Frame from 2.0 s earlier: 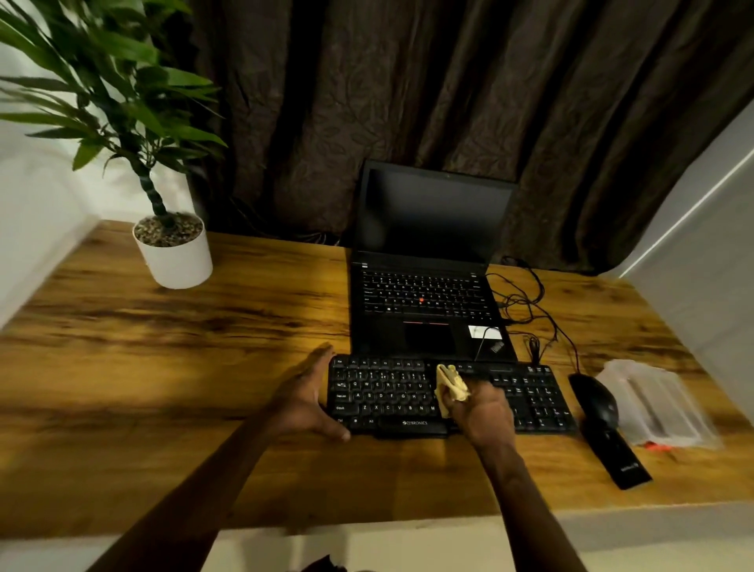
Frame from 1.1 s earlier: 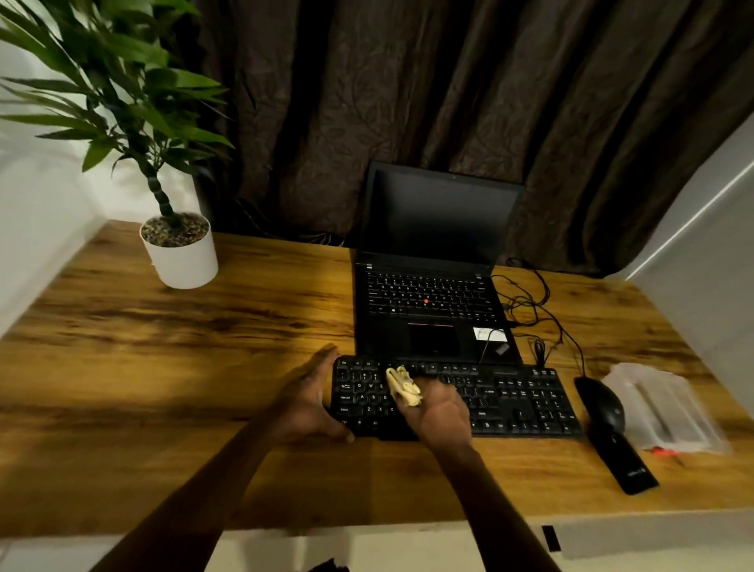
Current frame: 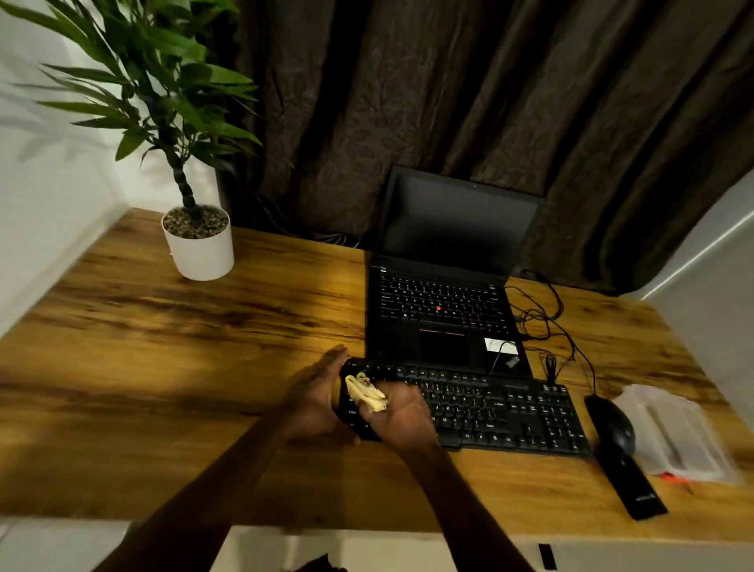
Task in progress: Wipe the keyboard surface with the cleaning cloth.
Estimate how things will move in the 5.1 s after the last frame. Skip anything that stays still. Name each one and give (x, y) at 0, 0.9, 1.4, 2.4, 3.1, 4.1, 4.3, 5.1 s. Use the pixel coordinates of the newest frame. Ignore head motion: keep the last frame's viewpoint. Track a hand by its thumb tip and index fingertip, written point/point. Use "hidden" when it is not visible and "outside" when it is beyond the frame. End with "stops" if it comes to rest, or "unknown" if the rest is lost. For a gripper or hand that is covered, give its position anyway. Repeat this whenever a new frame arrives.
yellow cleaning cloth: (365, 392) (409, 406) (445, 410) (489, 416) (524, 431) (446, 441) (414, 442) (409, 432)
right hand: (357, 406)/(368, 388) (401, 414)/(415, 400) (437, 420)/(450, 412) (479, 431)/(500, 423) (516, 456)/(535, 451) (438, 475)/(448, 455) (408, 476)/(415, 448) (401, 464)/(411, 441)

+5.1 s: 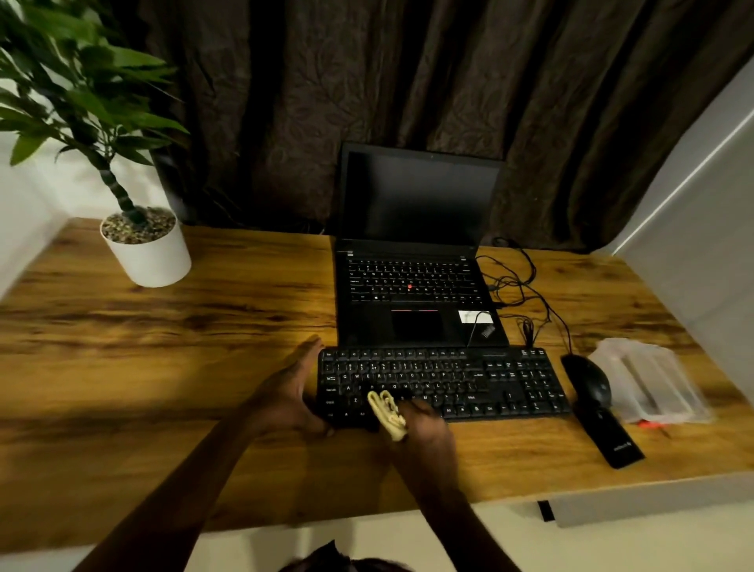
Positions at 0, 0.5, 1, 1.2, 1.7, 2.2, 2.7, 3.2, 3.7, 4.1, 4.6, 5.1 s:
yellow cleaning cloth: (388, 414) (423, 413) (443, 415) (455, 415) (458, 421) (479, 424) (492, 436) (502, 432) (519, 430) (520, 421) (519, 398) (494, 383)
left hand: (331, 439)/(318, 336) (352, 427)/(324, 339) (364, 417)/(324, 357) (369, 417)/(327, 362) (448, 436)/(434, 411) (448, 442)/(437, 415) (445, 442)/(438, 411) stops
right hand: (383, 446)/(390, 422) (421, 439)/(427, 418) (441, 444)/(447, 421) (452, 461)/(459, 433) (455, 445)/(463, 420) (476, 464)/(485, 425) (488, 475)/(491, 422) (501, 466)/(505, 418) (518, 463)/(519, 421) (524, 461)/(527, 425) (540, 419)/(536, 396) (515, 399)/(495, 363)

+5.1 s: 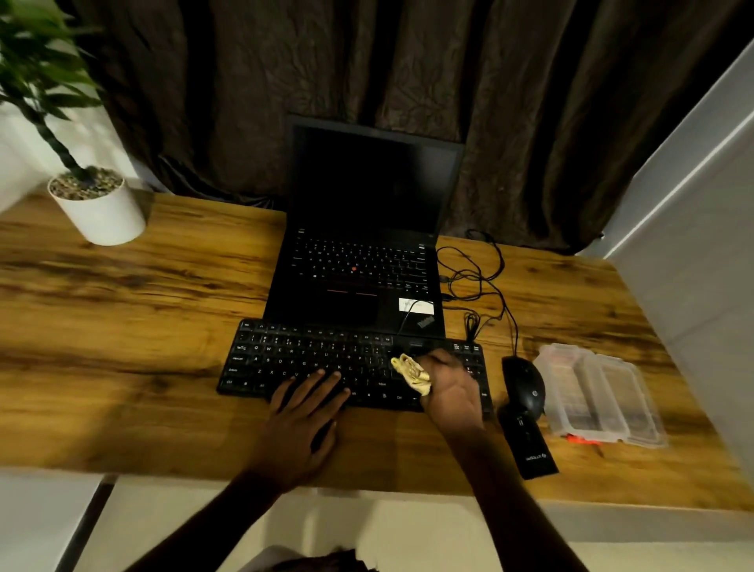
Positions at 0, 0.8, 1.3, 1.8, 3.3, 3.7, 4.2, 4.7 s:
yellow cleaning cloth: (411, 374) (437, 347) (436, 343) (468, 334) (485, 340) (481, 346) (467, 348) (469, 351)
right hand: (429, 392)/(416, 354) (447, 359)/(439, 328) (446, 351)/(433, 333) (468, 344)/(465, 332) (486, 355)/(480, 342) (484, 361)/(474, 349) (472, 367)/(461, 349) (471, 368)/(461, 349)

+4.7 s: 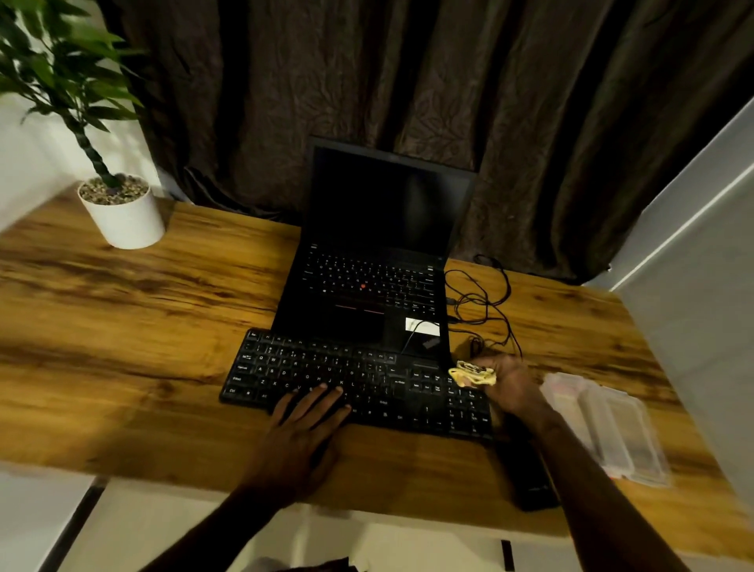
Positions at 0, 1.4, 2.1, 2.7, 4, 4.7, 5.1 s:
yellow cleaning cloth: (472, 375) (460, 387) (484, 392) (488, 401) (447, 405) (484, 415) (475, 414)
right hand: (475, 393)/(465, 372) (476, 407)/(461, 385) (491, 412)/(479, 388) (493, 425)/(486, 397) (460, 422)/(442, 394) (491, 431)/(483, 400) (482, 435)/(470, 404)

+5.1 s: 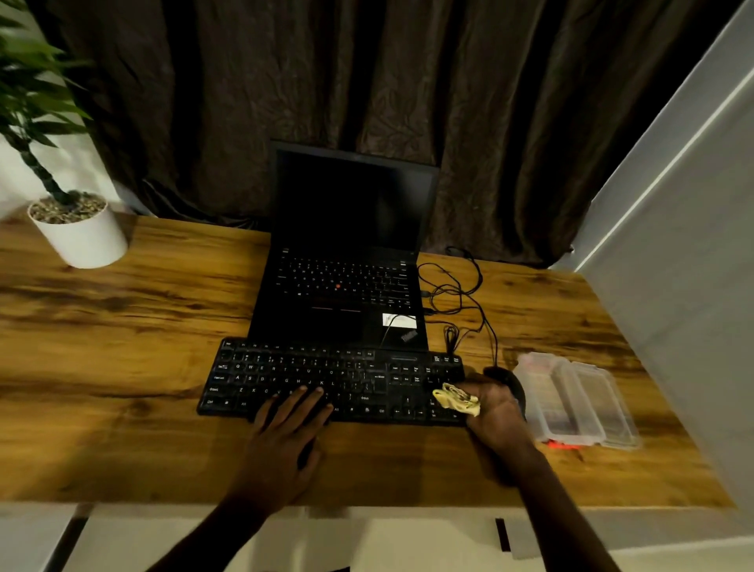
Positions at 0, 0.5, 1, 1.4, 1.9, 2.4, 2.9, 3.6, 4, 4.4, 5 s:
yellow cleaning cloth: (456, 400) (453, 411) (459, 415) (438, 421) (420, 415) (421, 400) (365, 402) (387, 375) (345, 377) (309, 380) (257, 381)
left hand: (319, 444)/(327, 409) (320, 441)/(327, 410) (320, 441)/(327, 410) (321, 439)/(327, 410) (320, 442)/(327, 411) (321, 438)/(326, 411) (320, 436)/(322, 418) (322, 444)/(326, 413) (279, 436)/(282, 401) (236, 405)/(242, 385) (239, 404)/(237, 373)
right hand: (464, 419)/(450, 391) (459, 430)/(447, 396) (465, 429)/(454, 401) (441, 427)/(432, 409) (432, 419)/(421, 389) (432, 418)/(436, 388) (384, 418)/(378, 383) (381, 381)/(393, 377) (343, 386)/(349, 371) (302, 391)/(304, 378) (247, 388)/(251, 382)

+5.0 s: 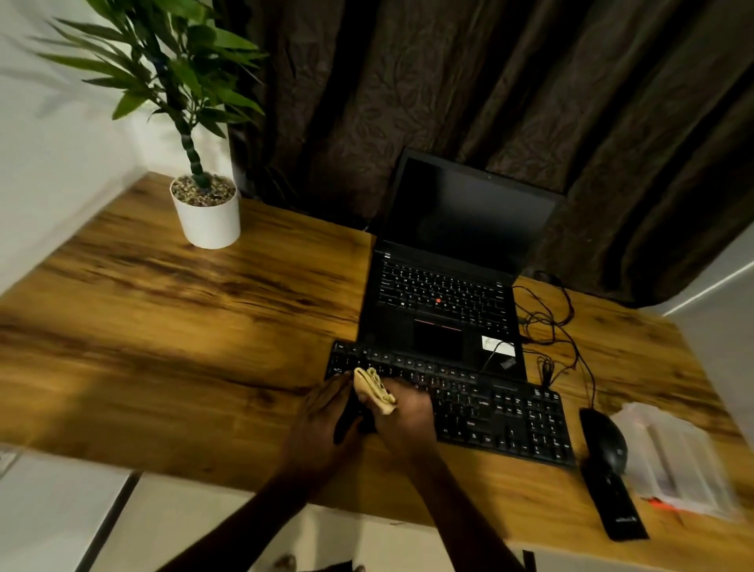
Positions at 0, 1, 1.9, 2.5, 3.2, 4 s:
yellow cleaning cloth: (373, 390) (383, 375) (372, 363) (418, 382) (423, 407) (487, 427)
left hand: (363, 414)/(355, 379) (361, 413)/(342, 369) (368, 414)/(346, 368) (363, 415)/(340, 374) (365, 421)/(341, 374) (361, 424)/(366, 395)
right hand: (365, 397)/(367, 390) (389, 399)/(380, 383) (377, 390)/(367, 363) (422, 418)/(415, 370) (418, 438)/(418, 395) (475, 459)/(483, 424)

